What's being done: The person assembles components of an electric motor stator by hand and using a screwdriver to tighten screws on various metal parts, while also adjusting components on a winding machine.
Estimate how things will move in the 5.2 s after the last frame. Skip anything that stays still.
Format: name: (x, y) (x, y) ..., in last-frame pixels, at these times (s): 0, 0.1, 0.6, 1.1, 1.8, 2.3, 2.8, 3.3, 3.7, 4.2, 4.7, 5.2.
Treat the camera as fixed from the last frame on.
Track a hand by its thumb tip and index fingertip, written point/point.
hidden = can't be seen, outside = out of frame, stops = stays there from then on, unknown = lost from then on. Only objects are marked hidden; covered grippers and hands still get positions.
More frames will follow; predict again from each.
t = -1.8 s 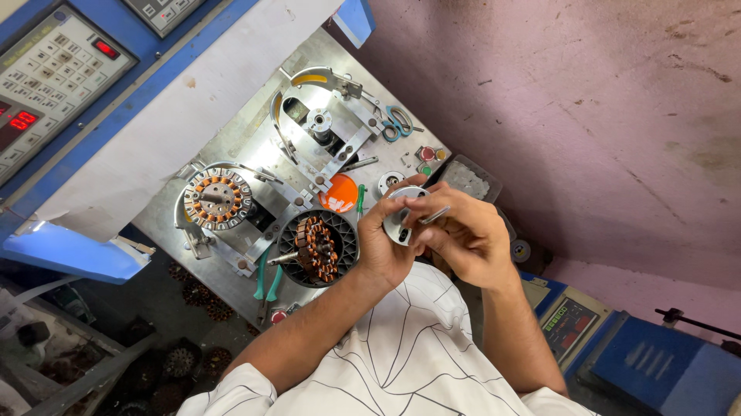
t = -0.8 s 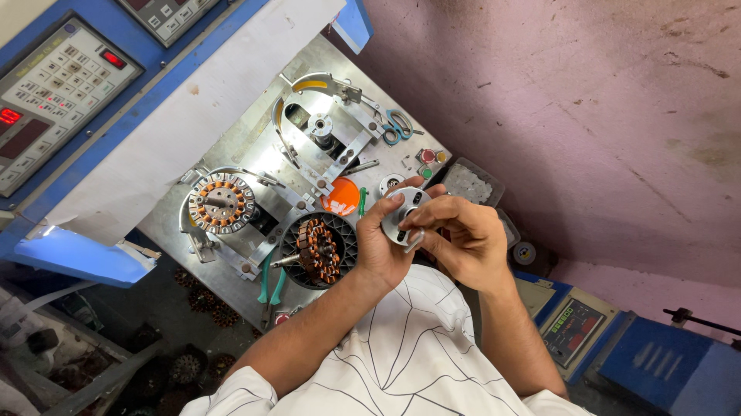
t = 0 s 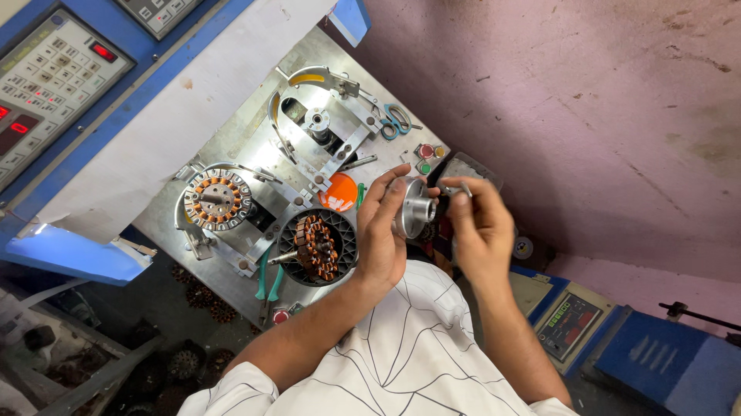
round steel flanged winding die: (416, 208) (414, 207) (439, 203) (401, 209) (411, 224) (392, 193) (375, 204) (385, 233) (387, 231) (385, 220) (373, 198) (365, 187)
steel Allen key: (459, 190) (448, 196) (491, 194) (435, 205) (432, 223) (423, 205) (423, 213) (408, 221) (402, 216) (400, 200) (403, 222) (390, 218)
left hand: (395, 182)/(407, 166) (384, 180)/(409, 162) (424, 204)/(422, 167) (381, 211)/(389, 176) (389, 224)/(404, 188) (382, 201)/(366, 165) (360, 203)/(369, 169) (364, 212)/(390, 198) (360, 197)/(394, 203) (375, 197)/(386, 186) (347, 179)/(367, 162) (372, 189)/(362, 162)
right hand: (451, 198)/(445, 191) (445, 201)/(436, 192) (463, 210)/(468, 194) (453, 219)/(447, 205) (456, 228)/(434, 210) (428, 215)/(435, 184) (437, 226)/(433, 206) (419, 228)/(406, 213) (423, 229)/(406, 213) (410, 215)/(402, 200) (412, 225)/(407, 211) (396, 226)/(388, 220)

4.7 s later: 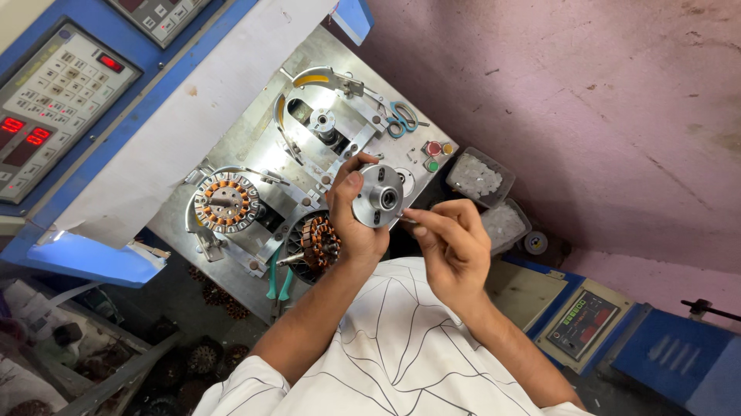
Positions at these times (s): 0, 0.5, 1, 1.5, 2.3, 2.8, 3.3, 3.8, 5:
round steel flanged winding die: (377, 195) (369, 185) (356, 183) (402, 177) (493, 81) (494, 81) (433, 132) (365, 221) (397, 176)
steel Allen key: (409, 220) (394, 215) (411, 174) hidden hidden hidden (394, 161) stops
left hand: (351, 177)/(371, 159) (376, 187)/(365, 160) (355, 176)/(350, 152) (434, 167)/(419, 141) (489, 105)/(483, 31) (472, 104)/(465, 31) (417, 157)/(390, 112) (346, 203)/(364, 206) (388, 184)/(382, 166)
right hand: (417, 223)/(411, 209) (401, 224)/(393, 218) (414, 180)/(420, 175) (418, 142)/(403, 142) (515, 72)/(472, 67) (501, 84)/(476, 67) (427, 144)/(420, 104) (378, 220)/(379, 202) (418, 175)/(419, 176)

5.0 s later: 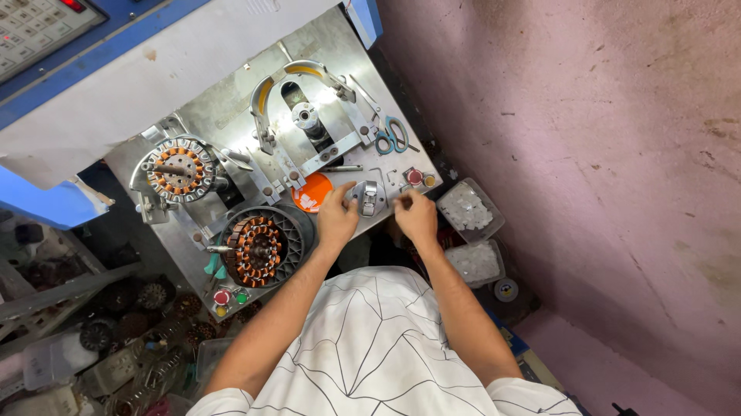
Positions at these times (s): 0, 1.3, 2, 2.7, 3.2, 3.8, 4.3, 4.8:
steel Allen key: (380, 174) (380, 174) (380, 174) (380, 174) (380, 174) (380, 174) (384, 181) (389, 191)
left hand: (355, 201)/(354, 181) (339, 202)/(342, 191) (352, 200)/(350, 196) (356, 203)/(352, 199) (357, 201)/(353, 185) (373, 215)/(369, 183) (374, 214)/(367, 190) (373, 214)/(367, 190)
right hand: (391, 201)/(394, 202) (398, 205)/(398, 200) (380, 205)/(382, 199) (382, 199)/(385, 193) (382, 197)/(384, 188) (383, 194)/(387, 186) (379, 167)/(379, 163) (401, 189)/(401, 185)

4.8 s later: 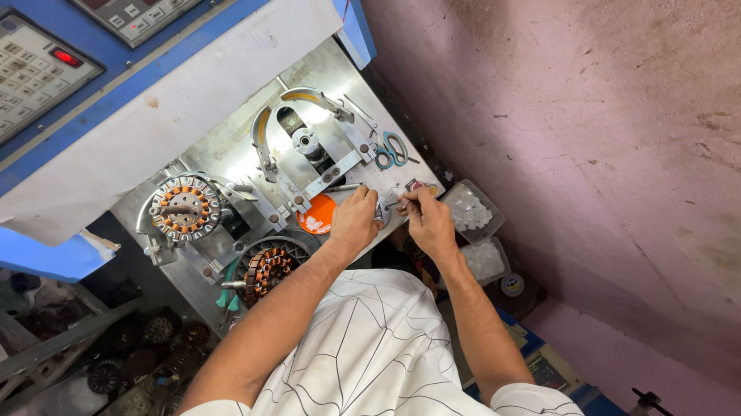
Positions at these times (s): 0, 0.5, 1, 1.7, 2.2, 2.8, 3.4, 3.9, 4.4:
steel Allen key: (396, 203) (395, 204) (394, 208) (386, 204) (389, 216) (396, 219) (384, 207) (391, 198) (389, 200)
left hand: (381, 227)/(373, 204) (383, 227)/(373, 204) (386, 225)/(372, 204) (384, 220)/(372, 202) (380, 231)/(380, 206) (384, 201)/(359, 209) (373, 221)/(376, 193) stops
right hand: (407, 200)/(407, 197) (407, 203)/(404, 196) (385, 211)/(391, 205) (387, 217)/(384, 205) (390, 217)/(386, 208) (403, 219)/(405, 214) (379, 217)/(383, 211) (378, 210)/(389, 208) (380, 210)/(390, 207)

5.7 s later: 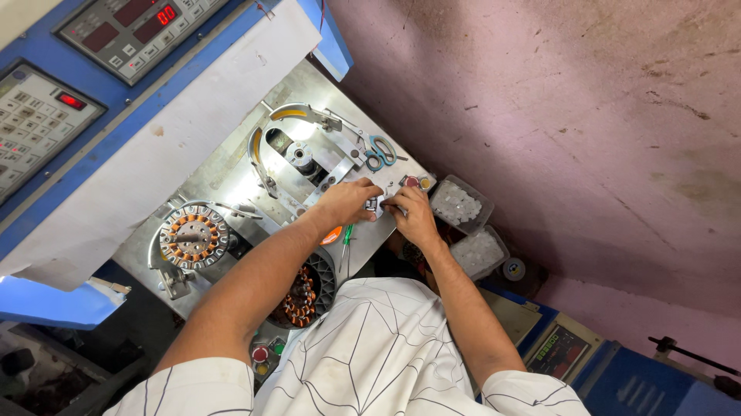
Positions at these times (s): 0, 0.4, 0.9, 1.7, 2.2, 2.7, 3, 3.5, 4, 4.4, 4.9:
round steel flanged winding die: (373, 206) (377, 210) (376, 213) (378, 205) (374, 206) (378, 208) (373, 209) (372, 203) (368, 204) (370, 147) (292, 87)
steel Allen key: (388, 205) (391, 206) (386, 205) (409, 192) (385, 208) (387, 204) (390, 207) (384, 210) (383, 204) (386, 194) (391, 182)
left hand: (373, 221)/(379, 195) (377, 228)/(370, 199) (375, 229)/(378, 200) (384, 215)/(366, 203) (370, 221)/(380, 192) (371, 221)/(386, 197) (368, 222)/(381, 196) (386, 216)/(355, 191) (373, 207)/(350, 195) (389, 174)/(358, 149) (251, 140)/(247, 147)
right hand: (387, 207)/(386, 203) (388, 208)/(390, 205) (389, 209)/(388, 205) (414, 194)/(414, 187) (389, 214)/(387, 209) (388, 211)/(387, 206) (399, 210)/(397, 203) (383, 218)/(385, 213) (388, 208)/(383, 215) (368, 139)/(376, 132) (284, 108)/(290, 66)

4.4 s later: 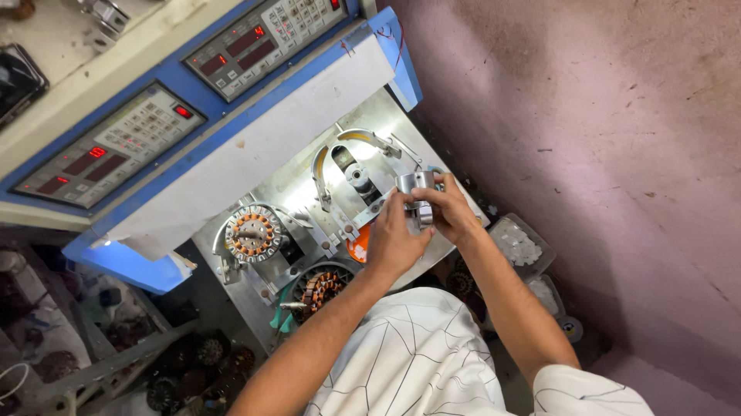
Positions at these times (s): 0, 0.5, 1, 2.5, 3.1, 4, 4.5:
round steel flanged winding die: (420, 199) (360, 129) (339, 145) hidden hidden hidden hidden
left hand: (433, 231)/(408, 200) (316, 162)/(312, 167) (312, 139)/(317, 139) (311, 137)/(315, 138) (310, 135)/(313, 136) (350, 198)/(343, 184) (480, 318)/(483, 314)
right hand: (420, 191)/(431, 182) (349, 148)/(364, 109) (327, 119)/(325, 112) (325, 112)/(326, 105) (332, 114)/(332, 106) (444, 253)/(454, 235) (460, 329)/(476, 335)

